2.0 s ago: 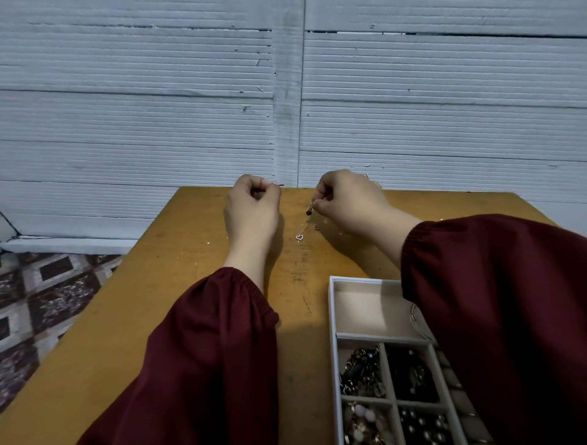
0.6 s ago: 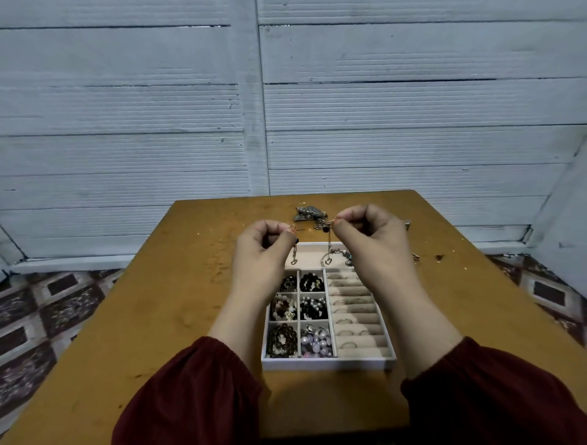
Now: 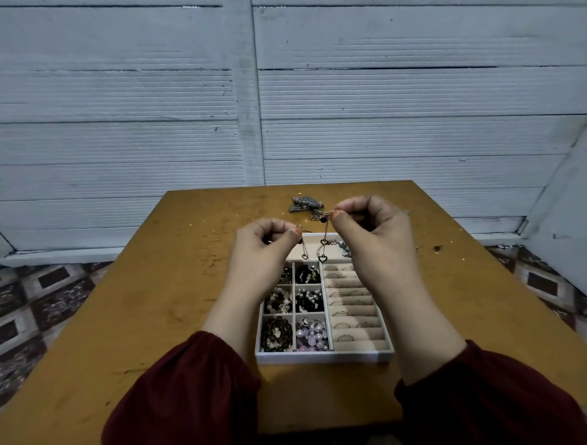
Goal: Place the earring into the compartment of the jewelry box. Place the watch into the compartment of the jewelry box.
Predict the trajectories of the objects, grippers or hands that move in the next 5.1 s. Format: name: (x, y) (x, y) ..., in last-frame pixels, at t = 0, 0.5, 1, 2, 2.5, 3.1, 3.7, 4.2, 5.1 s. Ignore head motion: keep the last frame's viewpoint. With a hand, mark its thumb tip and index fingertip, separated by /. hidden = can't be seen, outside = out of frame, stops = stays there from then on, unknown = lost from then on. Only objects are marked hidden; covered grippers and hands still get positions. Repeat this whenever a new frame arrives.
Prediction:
heart drop earring with black bead: (325, 239) (325, 238) (324, 238) (312, 246) (307, 265) (305, 275) stops
heart drop earring with black bead: (304, 246) (306, 264) (310, 273) hidden hidden hidden hidden hidden hidden
left hand: (300, 229)/(300, 230) (304, 252)/(300, 255) (307, 264)/(303, 260) (253, 266)/(237, 246) (253, 265)/(237, 245) (253, 265)/(237, 246) (254, 265)/(238, 246) (246, 259)/(243, 248) (333, 197)/(344, 194)
right hand: (329, 212)/(335, 211) (330, 215)/(335, 214) (329, 217)/(334, 215) (317, 231)/(318, 229) (311, 251)/(310, 250) (309, 261)/(308, 267) (316, 250)/(313, 247) (368, 239)/(359, 237) (396, 206)/(394, 208)

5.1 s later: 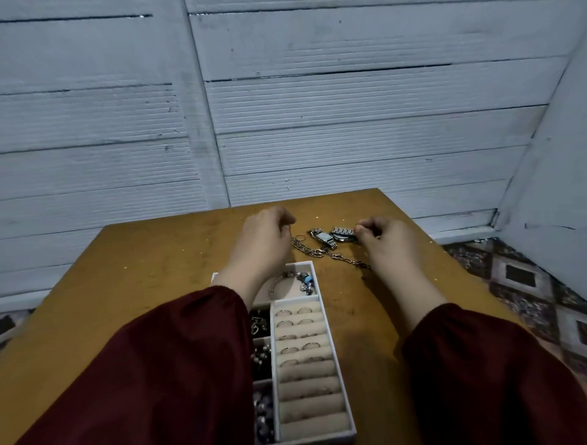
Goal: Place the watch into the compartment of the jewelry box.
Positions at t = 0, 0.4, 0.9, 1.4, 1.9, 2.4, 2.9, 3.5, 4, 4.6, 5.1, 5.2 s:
thin metal ring: (300, 239) (300, 239) (298, 233) (296, 227) (294, 221) (265, 215) (269, 232) (276, 261) (303, 370) (327, 408) stops
small rectangular silver watch: (324, 239) (324, 239) (324, 239) (324, 239) (324, 239) (321, 236) (326, 225) (336, 243) (344, 287) (354, 294) stops
left hand: (283, 223)/(296, 218) (300, 225)/(296, 226) (299, 233)/(294, 228) (303, 232)/(293, 227) (287, 214)/(283, 212) (260, 209)/(262, 208) (262, 219)/(263, 218) (269, 256)/(274, 253) (298, 368)/(305, 357) (326, 409)/(317, 400) (326, 420)/(321, 417) (327, 421)/(322, 418)
right hand: (356, 225)/(354, 227) (347, 227)/(345, 229) (355, 230)/(350, 229) (357, 230)/(351, 228) (348, 225)/(345, 221) (317, 235)/(324, 227) (319, 235)/(326, 219) (319, 253)/(340, 237) (323, 297)/(349, 279) (333, 305)/(360, 285) stops

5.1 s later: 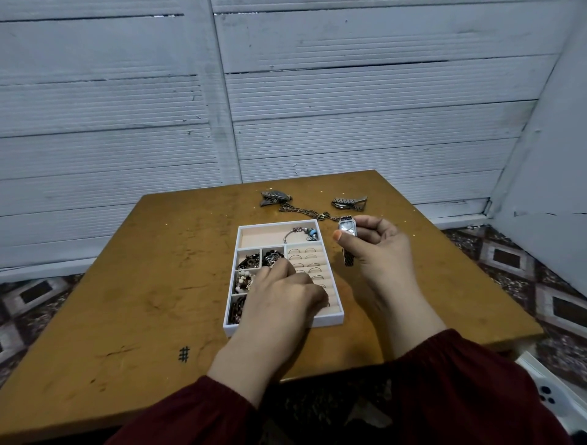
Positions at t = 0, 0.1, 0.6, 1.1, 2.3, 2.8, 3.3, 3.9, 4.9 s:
small rectangular silver watch: (348, 228) (347, 229) (346, 230) (320, 218) (272, 217) (274, 221) (277, 225) (279, 217) (277, 230)
left hand: (324, 304)/(321, 308) (325, 304)/(322, 309) (311, 288)/(312, 285) (217, 251)/(211, 232) (226, 256)/(216, 239) stops
right hand: (332, 234)/(350, 220) (333, 235)/(349, 221) (332, 234)/(350, 221) (308, 224)/(322, 207) (275, 214)/(273, 213) (276, 225)/(273, 213) (277, 225)/(278, 222) (284, 216)/(286, 212) (283, 227)/(284, 219)

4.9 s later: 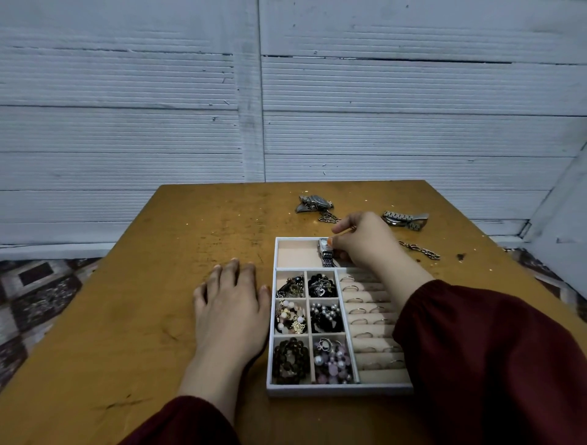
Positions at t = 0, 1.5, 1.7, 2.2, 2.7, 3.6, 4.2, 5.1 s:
steel watch with white dial: (405, 220) (405, 220) (405, 220) (405, 220) (405, 220) (405, 220) (394, 216) (394, 209)
left hand: (263, 277)/(250, 251) (264, 276)/(250, 250) (263, 277)/(250, 251) (264, 276)/(252, 251) (263, 276)/(251, 252) (323, 218)/(323, 203) (336, 182)/(337, 177) (329, 198)/(315, 199)
right hand: (330, 243)/(333, 234) (319, 252)/(325, 233) (326, 249)/(325, 240) (333, 250)/(328, 240) (335, 245)/(330, 234) (416, 220)/(403, 212) (384, 218)/(395, 203) (386, 203)/(392, 202)

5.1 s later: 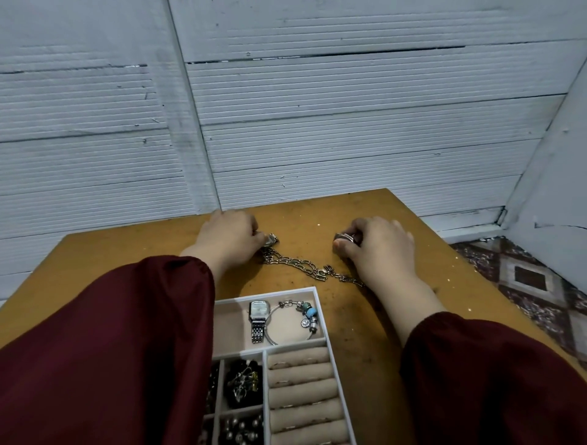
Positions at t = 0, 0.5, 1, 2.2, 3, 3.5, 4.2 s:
steel watch with dark dial: (270, 241) (262, 245) (229, 214) (232, 281) (240, 285) (227, 276) (233, 290)
steel watch with white dial: (345, 240) (338, 229) (333, 239) (307, 307) stops
left hand: (268, 232)/(255, 233) (261, 231)/(251, 236) (219, 201)/(223, 218) (216, 282)/(222, 289) (227, 301)/(222, 289) (213, 284)/(206, 275) (219, 295)/(215, 288)
right hand: (336, 232)/(344, 229) (332, 224)/(344, 222) (329, 225)/(344, 231) (335, 265)/(319, 265) stops

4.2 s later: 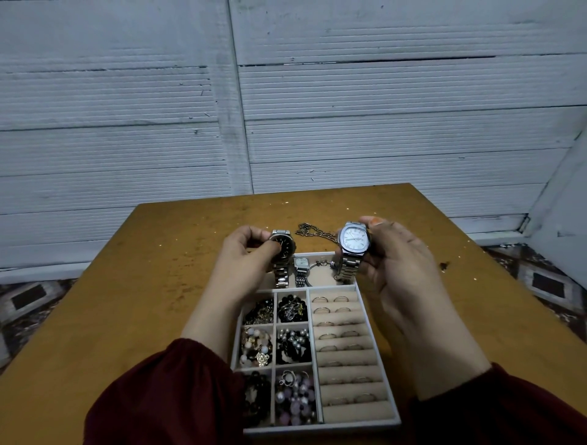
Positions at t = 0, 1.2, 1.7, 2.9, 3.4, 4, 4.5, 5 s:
steel watch with dark dial: (282, 248) (282, 260) (284, 259) (278, 247) (280, 257) (280, 257) (282, 260) (284, 229)
left hand: (277, 244)/(275, 238) (276, 255)/(282, 256) (281, 253)/(277, 256) (271, 245)/(268, 244) (274, 255)/(266, 252) (274, 253)/(269, 254) (279, 261)/(276, 255) (277, 226)/(278, 220)

